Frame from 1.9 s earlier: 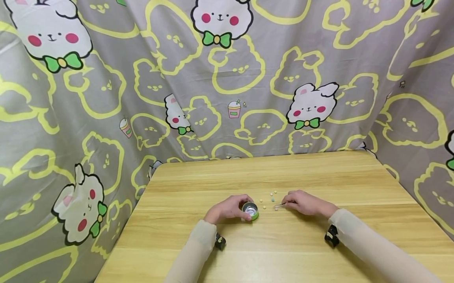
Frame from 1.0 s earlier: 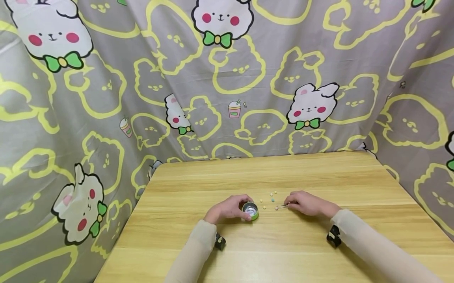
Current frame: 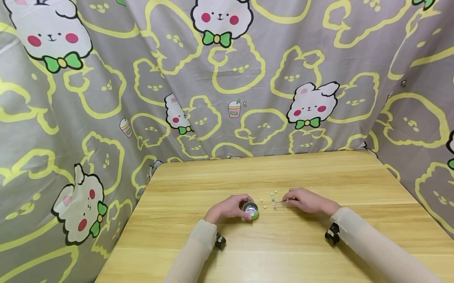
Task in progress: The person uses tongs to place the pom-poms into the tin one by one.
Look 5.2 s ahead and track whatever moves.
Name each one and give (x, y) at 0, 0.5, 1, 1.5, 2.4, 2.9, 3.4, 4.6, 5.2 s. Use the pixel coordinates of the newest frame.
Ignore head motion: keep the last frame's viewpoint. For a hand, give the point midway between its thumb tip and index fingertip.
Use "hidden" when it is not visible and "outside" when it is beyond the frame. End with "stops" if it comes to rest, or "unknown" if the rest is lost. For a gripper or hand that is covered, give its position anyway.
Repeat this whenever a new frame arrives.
small metal tongs: (281, 202) (279, 200) (276, 198) (272, 198) (263, 202) (262, 204) (262, 204) (263, 201) (270, 197)
pale pink pom-pom: (275, 205) (272, 202) (269, 200) (265, 200) (256, 205) (255, 208) (255, 208) hidden hidden
right hand: (285, 204) (283, 201) (280, 199) (274, 199) (267, 204) (265, 205) (265, 205) (265, 203) (274, 199)

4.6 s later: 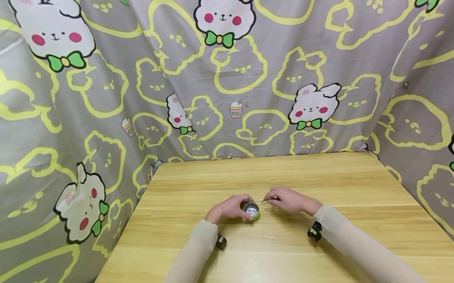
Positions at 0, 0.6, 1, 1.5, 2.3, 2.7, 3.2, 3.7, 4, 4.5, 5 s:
small metal tongs: (264, 201) (271, 197) (279, 196) (280, 197) (281, 198) (281, 198) (282, 200) (282, 198) (281, 198) (280, 196) (277, 195)
right hand: (267, 203) (275, 199) (282, 198) (284, 198) (285, 200) (285, 200) (286, 201) (286, 199) (286, 198) (283, 197) (280, 197)

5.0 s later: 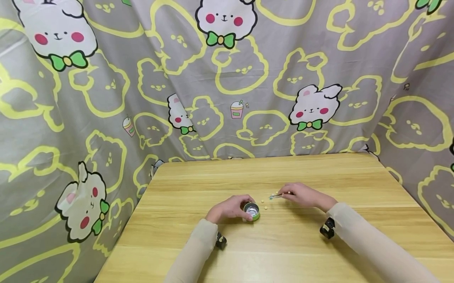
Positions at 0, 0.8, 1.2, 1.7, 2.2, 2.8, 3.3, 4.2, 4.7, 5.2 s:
small metal tongs: (277, 196) (269, 199) (264, 203) (262, 205) (261, 206) (260, 205) (261, 205) (270, 200) (272, 203) (273, 204)
blue pom-pom: (270, 197) (262, 202) (257, 206) (254, 208) (252, 209) (251, 208) (251, 210) hidden hidden hidden
right hand: (280, 198) (272, 201) (267, 205) (264, 207) (263, 207) (263, 207) (264, 206) (274, 202) (276, 205) (276, 207)

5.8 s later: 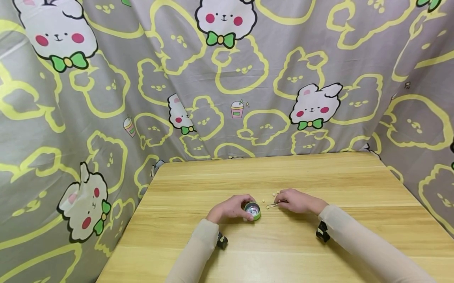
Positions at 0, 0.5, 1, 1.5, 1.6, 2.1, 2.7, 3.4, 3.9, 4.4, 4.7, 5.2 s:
small metal tongs: (274, 204) (274, 204) (274, 202) (276, 204) (276, 205) (276, 204) (277, 202) (277, 200) (276, 199) (271, 200) (269, 202) (264, 205)
yellow pom-pom: (267, 208) (268, 207) (269, 207) (269, 207) (269, 207) (269, 206) (270, 206) (270, 202) (268, 201) (264, 203) (261, 205) (257, 207)
right hand: (277, 207) (277, 207) (278, 205) (279, 206) (279, 206) (279, 206) (280, 205) (281, 201) (279, 201) (275, 202) (272, 205) (267, 207)

